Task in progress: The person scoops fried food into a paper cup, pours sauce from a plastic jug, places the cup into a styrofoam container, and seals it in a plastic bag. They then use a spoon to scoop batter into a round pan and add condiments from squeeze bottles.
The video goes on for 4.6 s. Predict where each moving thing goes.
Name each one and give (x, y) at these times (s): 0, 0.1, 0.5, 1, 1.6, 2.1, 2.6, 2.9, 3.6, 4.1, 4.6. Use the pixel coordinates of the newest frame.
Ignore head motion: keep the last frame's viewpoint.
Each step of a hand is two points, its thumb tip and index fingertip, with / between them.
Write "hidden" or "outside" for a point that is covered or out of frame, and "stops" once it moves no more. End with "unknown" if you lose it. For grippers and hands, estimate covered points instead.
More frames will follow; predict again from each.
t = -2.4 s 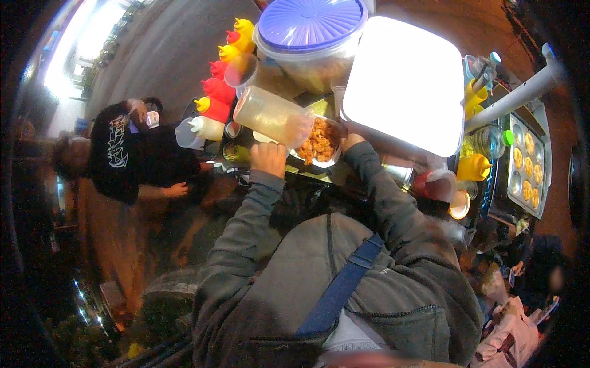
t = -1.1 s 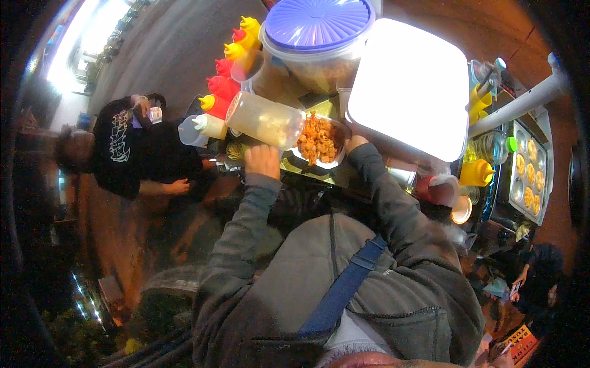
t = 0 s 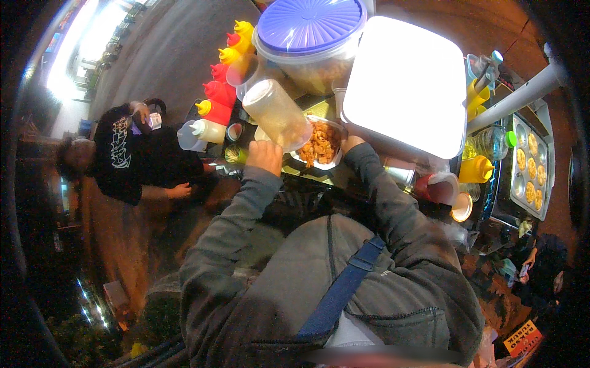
translucent plastic jug: (277, 114) (276, 115) (274, 114) (247, 142) (273, 178) (283, 171) (263, 166) (258, 143) (273, 119) (277, 119) (274, 115)
left hand: (276, 153)/(273, 152) (275, 154)/(272, 152) (274, 151)/(271, 151) (285, 171)/(274, 165) (314, 197)/(298, 191) (325, 191)/(310, 185) (307, 187)/(292, 179) (282, 176)/(277, 169) (270, 157)/(269, 155) (274, 154)/(271, 153) (275, 151)/(274, 151)
right hand: (337, 137)/(343, 143) (337, 138)/(344, 144) (342, 140)/(348, 140) (341, 140)/(345, 135) (339, 138)/(344, 143) (340, 137)/(343, 142) (341, 140)/(345, 137) (341, 140)/(343, 137) (263, 112)/(245, 89) (250, 112)/(231, 88) (257, 107)/(248, 86)

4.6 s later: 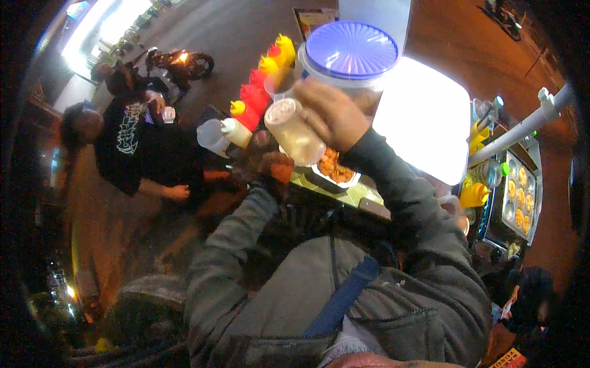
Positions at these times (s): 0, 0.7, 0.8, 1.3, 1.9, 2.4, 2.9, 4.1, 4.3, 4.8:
translucent plastic jug: (295, 132) (363, 112) (383, 110) (458, 88) (453, 85) stops
white styrofoam clamshell box: (330, 169) (330, 169) (330, 169) (330, 169) (330, 169) (321, 153) (330, 156) (343, 161) (343, 161) (332, 162)
left hand: (293, 165)/(292, 165) (388, 173)/(386, 158) (400, 176)/(399, 154) (283, 168)/(277, 166) (291, 153)/(288, 156) (287, 153)/(275, 149) (307, 162)/(295, 143) (347, 169)/(346, 149) (349, 170)/(348, 151) (329, 163)/(313, 158)
right hand: (307, 114)/(302, 94) (396, 160)/(401, 148) (419, 150)/(427, 138) (465, 107)/(474, 99) (443, 140)/(453, 131) (358, 180)/(366, 176) (355, 177)/(363, 175) (357, 176)/(358, 176) (357, 176)/(358, 175) (349, 177)/(351, 168)

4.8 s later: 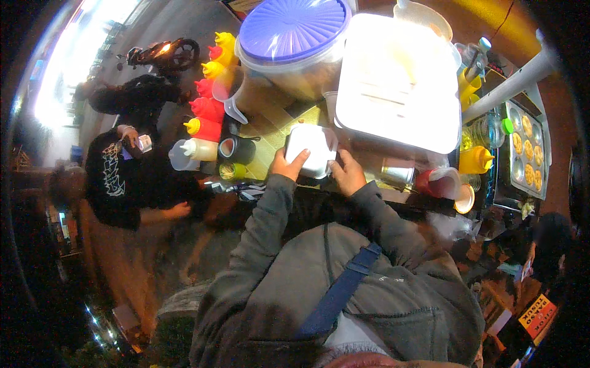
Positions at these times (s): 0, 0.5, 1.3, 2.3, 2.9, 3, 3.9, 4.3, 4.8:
white styrofoam clamshell box: (309, 150) (280, 142) (298, 146) stops
clear plastic bag: hidden hidden (446, 222) (449, 222) (463, 226) (463, 225) (447, 213) (441, 226) (439, 227)
left hand: (305, 152)/(290, 148) (272, 143)/(260, 145) (314, 198)/(312, 189) (434, 241)/(445, 227) (443, 232)/(454, 221) (441, 232)/(451, 222) (441, 227)/(441, 221) (447, 221)/(445, 216) (441, 218)/(436, 216)
right hand: (330, 161)/(332, 150) (306, 157)/(308, 140) (455, 234)/(455, 233) (450, 231)/(448, 232) (455, 234)/(457, 231) (452, 236)/(454, 233) (433, 220)/(438, 215) (433, 229)/(435, 218) (432, 241)/(432, 229)

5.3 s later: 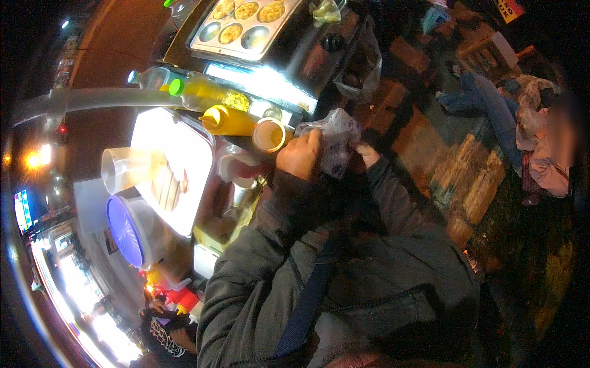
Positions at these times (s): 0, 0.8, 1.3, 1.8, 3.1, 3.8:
clear plastic bag: (334, 140) (325, 138) (302, 129) (223, 153) (211, 284) (228, 276)
left hand: (315, 146)/(315, 139) (298, 140)/(297, 134) (269, 127)/(264, 120) (131, 185)/(128, 167) (233, 303)/(232, 289) (240, 300)/(244, 284)
right hand: (351, 142)/(335, 138) (338, 139)/(331, 139) (334, 127)/(329, 124) (336, 124)/(335, 113) (212, 272)/(212, 267) (245, 289)/(246, 285)

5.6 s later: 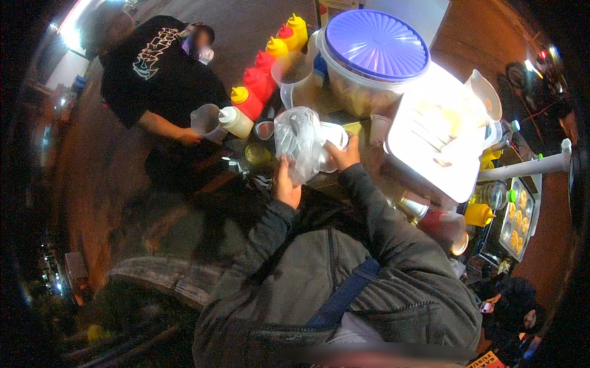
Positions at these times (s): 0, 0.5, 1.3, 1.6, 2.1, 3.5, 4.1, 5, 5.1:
white styrofoam clamshell box: (330, 144) (360, 194) (348, 171) (350, 162) (347, 162) (326, 148) (328, 143) stops
clear plastic bag: (298, 143) (304, 163) (330, 159) (344, 160) (349, 163) (338, 148) (335, 149) (335, 142) (331, 137)
left hand: (282, 157)/(291, 149) (284, 168)/(284, 159) (319, 174)/(317, 167) (336, 190)/(340, 181) (313, 140)/(330, 138) (227, 154)/(223, 156) (246, 176)/(243, 176) (329, 124)/(324, 119) (321, 127)/(317, 120)
right hand: (325, 142)/(343, 134) (375, 188)/(365, 175) (352, 169)/(349, 165) (357, 169)/(354, 165) (363, 165)/(353, 155) (343, 147)/(356, 135) (351, 164)/(360, 149) (340, 148)/(340, 141) (336, 144)/(336, 134)

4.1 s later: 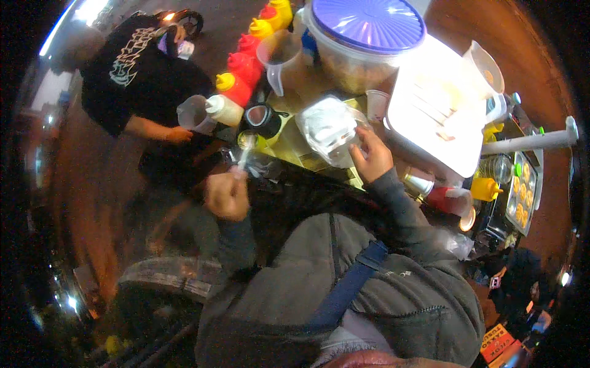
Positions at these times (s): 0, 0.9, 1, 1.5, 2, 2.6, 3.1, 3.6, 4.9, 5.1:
clear plastic bag: (332, 132) (332, 125) (327, 119) (330, 130) (330, 130) (330, 130) (330, 130) (330, 130) (320, 118) (321, 118)
left hand: (241, 170)/(238, 171) (324, 106)/(318, 102) (316, 110)/(311, 103) (256, 150)/(251, 145) (244, 143)/(240, 140) (242, 140)/(239, 136) (241, 143)/(241, 139) (244, 142)/(239, 133) (313, 93)/(312, 93) (312, 91)/(312, 93)
right hand: (350, 146)/(358, 130) (337, 130)/(337, 123) (333, 126)/(332, 116) (343, 142)/(341, 127) (324, 152)/(319, 143) (250, 145)/(251, 139) (251, 145)/(253, 139) (251, 143)/(250, 135) (319, 118)/(319, 114) (322, 119)/(321, 114)

